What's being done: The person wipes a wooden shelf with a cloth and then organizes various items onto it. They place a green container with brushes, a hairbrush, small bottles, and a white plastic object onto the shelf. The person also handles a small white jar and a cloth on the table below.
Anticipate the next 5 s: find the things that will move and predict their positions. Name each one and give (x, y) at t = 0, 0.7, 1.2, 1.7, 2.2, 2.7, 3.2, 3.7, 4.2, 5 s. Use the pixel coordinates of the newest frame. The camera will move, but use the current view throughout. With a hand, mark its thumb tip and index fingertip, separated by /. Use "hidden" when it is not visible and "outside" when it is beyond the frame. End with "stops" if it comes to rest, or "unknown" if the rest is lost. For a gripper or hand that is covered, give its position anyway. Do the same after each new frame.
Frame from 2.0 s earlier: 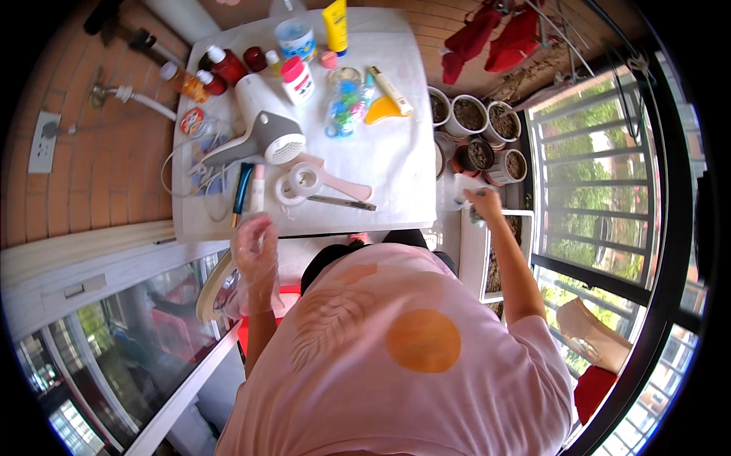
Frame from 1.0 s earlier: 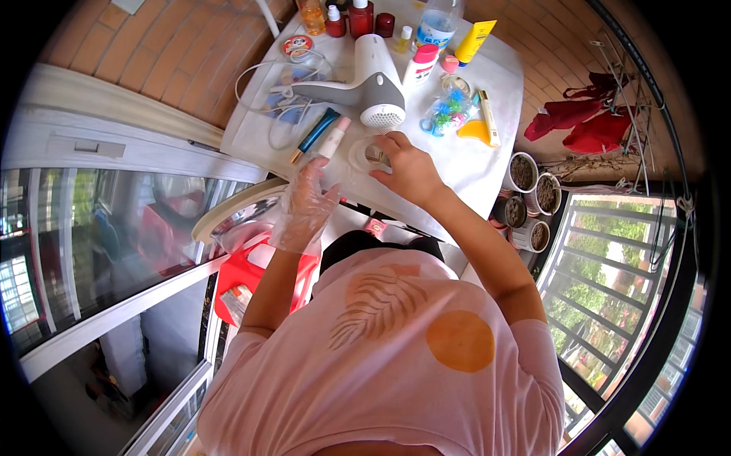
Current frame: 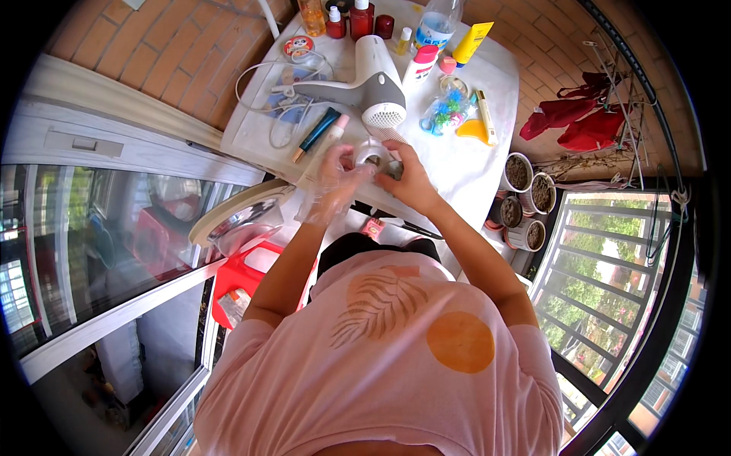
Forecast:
white tape rolls: (370, 158) (368, 156) (360, 149) (366, 155) (346, 160) (310, 146) (328, 101) (423, 68) (479, 79) (501, 170)
light blue-green cloth: (394, 168) (397, 169) (394, 177) (398, 174) (394, 150) (377, 156) (446, 163) (487, 170) (533, 182) (600, 195)
metal hex key: hidden hidden hidden hidden (373, 154) (367, 140) (413, 148) (458, 166) (511, 189) hidden
left hand: (369, 168)/(353, 146) (369, 164)/(363, 152) (356, 153)/(357, 150) (366, 160)/(357, 148) (338, 167)/(339, 149) (291, 151)/(304, 138) (308, 99)/(326, 93) (426, 56)/(426, 60) (499, 71)/(489, 71) (529, 154)/(520, 140)
right hand: (379, 177)/(385, 145) (386, 159)/(389, 148) (382, 162)/(379, 154) (386, 156)/(379, 149) (384, 157)/(377, 149) (376, 155)/(373, 149) (430, 144)/(424, 139) (461, 183)/(459, 175) (523, 159)/(514, 151) (585, 200)/(589, 189)

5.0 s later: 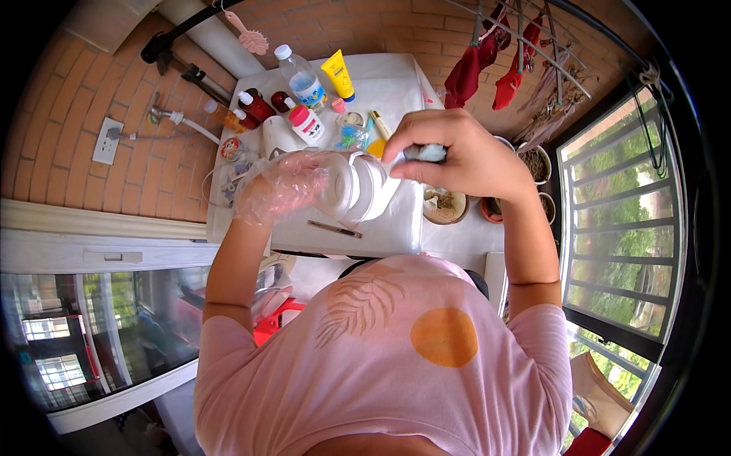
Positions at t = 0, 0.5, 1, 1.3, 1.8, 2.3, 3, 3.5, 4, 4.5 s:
white tape rolls: (355, 186) (360, 214) (369, 233) (362, 235) (356, 234) (366, 242) (361, 237) (347, 169) (368, 140) (400, 130)
light blue-green cloth: (425, 154) (420, 169) (415, 184) (430, 196) (418, 192) (423, 208) (411, 196) (396, 200) (409, 160) (435, 150)
left hand: (318, 172)/(348, 154) (335, 201)/(366, 172) (348, 222)/(373, 196) (351, 208)/(370, 205) (359, 227)/(376, 207) (367, 234)/(383, 202) (372, 222)/(358, 147) (346, 159)/(355, 152) (367, 145)/(359, 120) (392, 132)/(391, 117)
right hand: (402, 173)/(395, 160) (393, 185)/(393, 175) (391, 191)/(391, 179) (401, 202)/(398, 190) (397, 215)/(384, 201) (409, 232)/(388, 211) (384, 195)/(381, 194) (372, 189)/(371, 188) (384, 162)/(399, 134) (429, 150)/(430, 137)

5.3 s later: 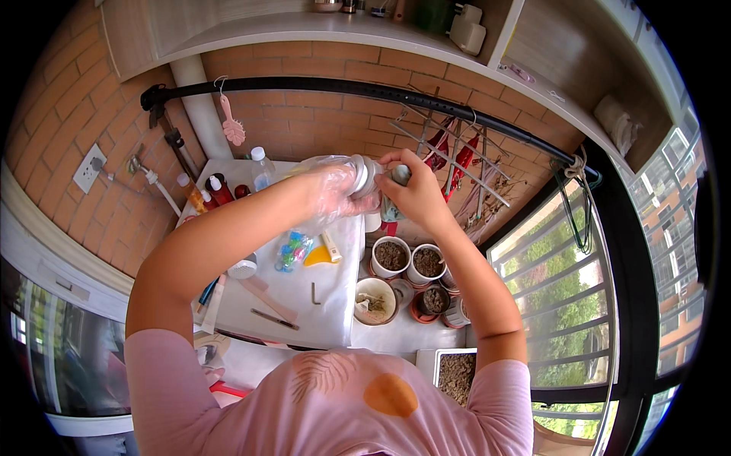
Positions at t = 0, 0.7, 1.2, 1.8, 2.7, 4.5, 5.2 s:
white tape rolls: (361, 176) (383, 167) (392, 107) (405, 80) (437, 22) (434, 24) hidden
light blue-green cloth: (395, 189) (418, 201) (431, 154) (442, 127) (488, 284) (384, 273) (383, 298)
left hand: (373, 170)/(379, 175) (381, 160)/(379, 160) (400, 139)/(394, 83) (403, 107)/(407, 75) (440, 36)/(426, 17) (206, 310)/(206, 292) (204, 311)/(202, 306)
right hand: (379, 175)/(384, 167) (407, 161)/(400, 164) (424, 111)/(410, 119) (440, 81)/(423, 92) (500, 261)/(489, 262) (391, 258)/(377, 257) (386, 287)/(377, 284)

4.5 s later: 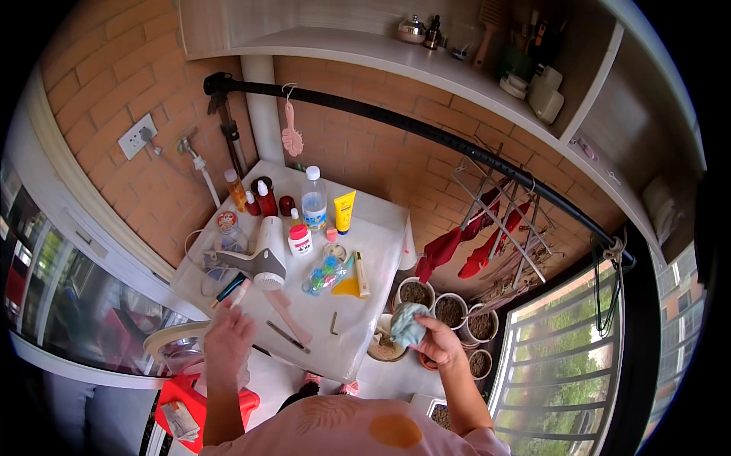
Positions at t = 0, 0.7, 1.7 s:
light blue-green cloth: (408, 325) (399, 346) (280, 319)
right hand: (418, 313)/(405, 308) (405, 337)/(397, 332) (283, 312)/(281, 307)

